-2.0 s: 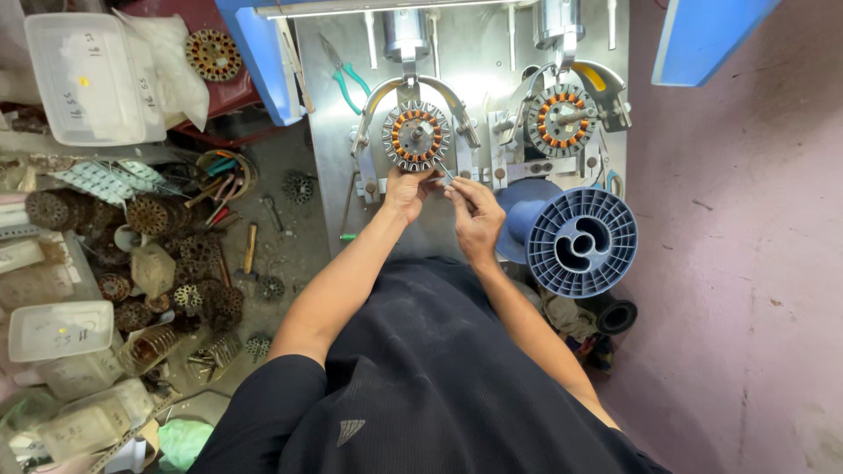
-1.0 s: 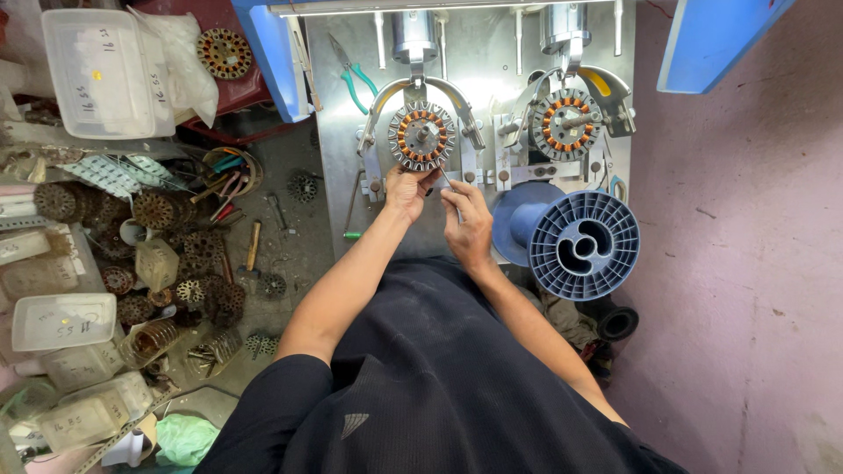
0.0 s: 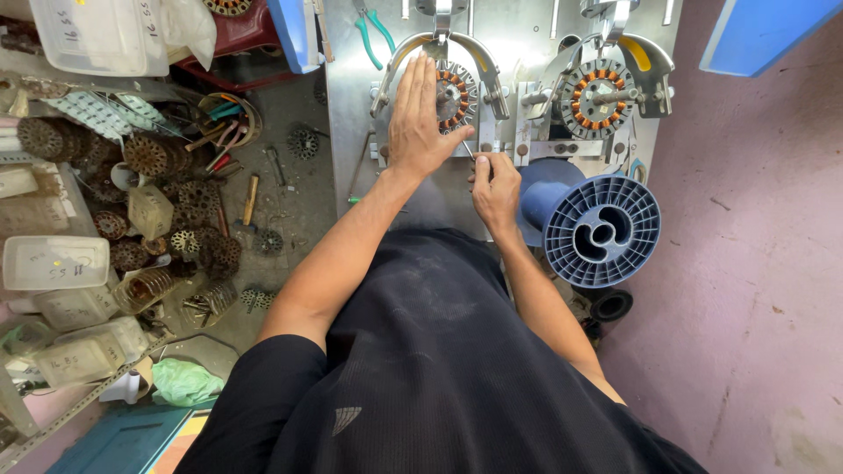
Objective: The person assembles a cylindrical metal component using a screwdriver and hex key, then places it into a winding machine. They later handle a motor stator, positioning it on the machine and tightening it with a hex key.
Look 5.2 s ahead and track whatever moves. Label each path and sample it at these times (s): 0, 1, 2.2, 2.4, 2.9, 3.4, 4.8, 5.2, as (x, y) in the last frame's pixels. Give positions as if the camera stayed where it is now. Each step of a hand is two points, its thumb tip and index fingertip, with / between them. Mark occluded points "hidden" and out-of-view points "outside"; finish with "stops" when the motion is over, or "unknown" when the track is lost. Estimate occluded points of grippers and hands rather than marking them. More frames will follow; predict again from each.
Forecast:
silver L-shaped hex key: (470, 154) (476, 149) (458, 156) (461, 151) (463, 155) (461, 154) (455, 146) (449, 190)
left hand: (472, 133)/(428, 59) (473, 131)/(431, 57) (446, 119)/(453, 118) (447, 116)/(453, 115) (448, 118)/(454, 112) (448, 120)/(453, 115) (448, 121)/(448, 119) (451, 145)/(390, 91)
right hand: (482, 157)/(475, 157) (491, 145)/(481, 157) (468, 155)/(462, 165) (469, 149)/(464, 159) (465, 153)/(469, 157) (465, 152)/(471, 167) (459, 148)/(454, 168) (461, 199)/(462, 216)

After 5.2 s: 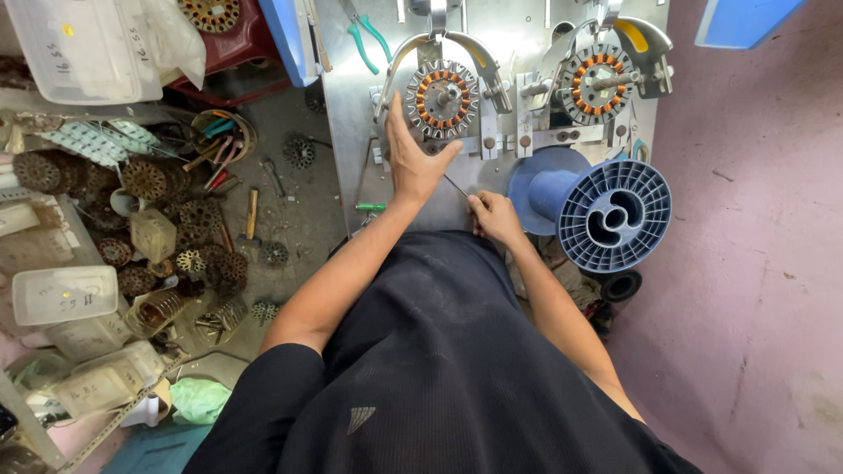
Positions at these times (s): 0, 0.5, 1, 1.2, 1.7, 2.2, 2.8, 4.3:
copper-wound motor stator with shaft: (441, 99) (450, 92) (451, 93) (450, 91) (448, 90) (450, 92) (450, 92) (447, 71)
left hand: (458, 144)/(393, 97) (472, 126)/(405, 71) (474, 126)/(408, 69) (474, 126)/(408, 69) (453, 154)/(401, 98) (395, 227)/(385, 209) (392, 229)/(378, 216) (463, 109)/(435, 60)
right hand: (469, 195)/(471, 213) (449, 113)/(457, 88) (435, 96)/(437, 76) (432, 97)/(436, 76) (436, 123)/(450, 96) (451, 199)/(456, 183) (448, 186)/(453, 172) (442, 86)/(446, 72)

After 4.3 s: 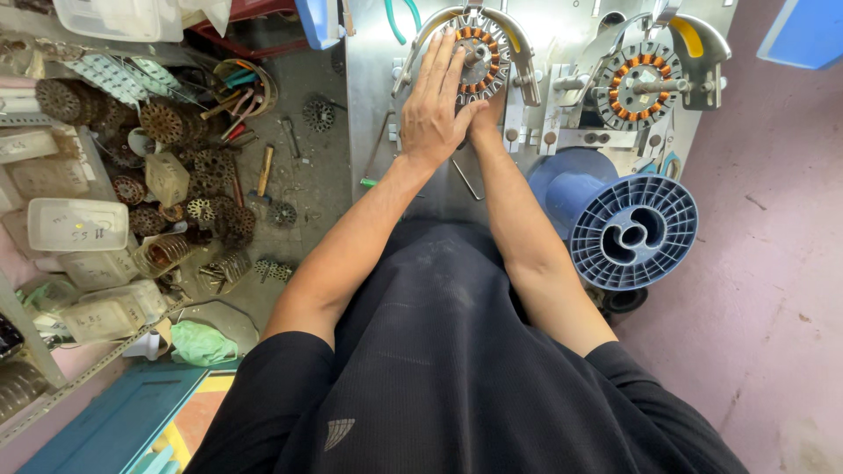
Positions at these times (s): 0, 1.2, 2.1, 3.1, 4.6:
silver L-shaped hex key: (466, 180) (466, 180) (466, 180) (466, 180) (478, 156)
left hand: (483, 105)/(459, 47) (472, 137)/(452, 90) (397, 220)/(381, 195) (385, 217)/(370, 209) (479, 136)/(484, 133)
right hand: (467, 72)/(473, 57) (460, 136)/(468, 124) (452, 181)/(447, 178) (489, 267)/(486, 264) (478, 162)/(477, 165)

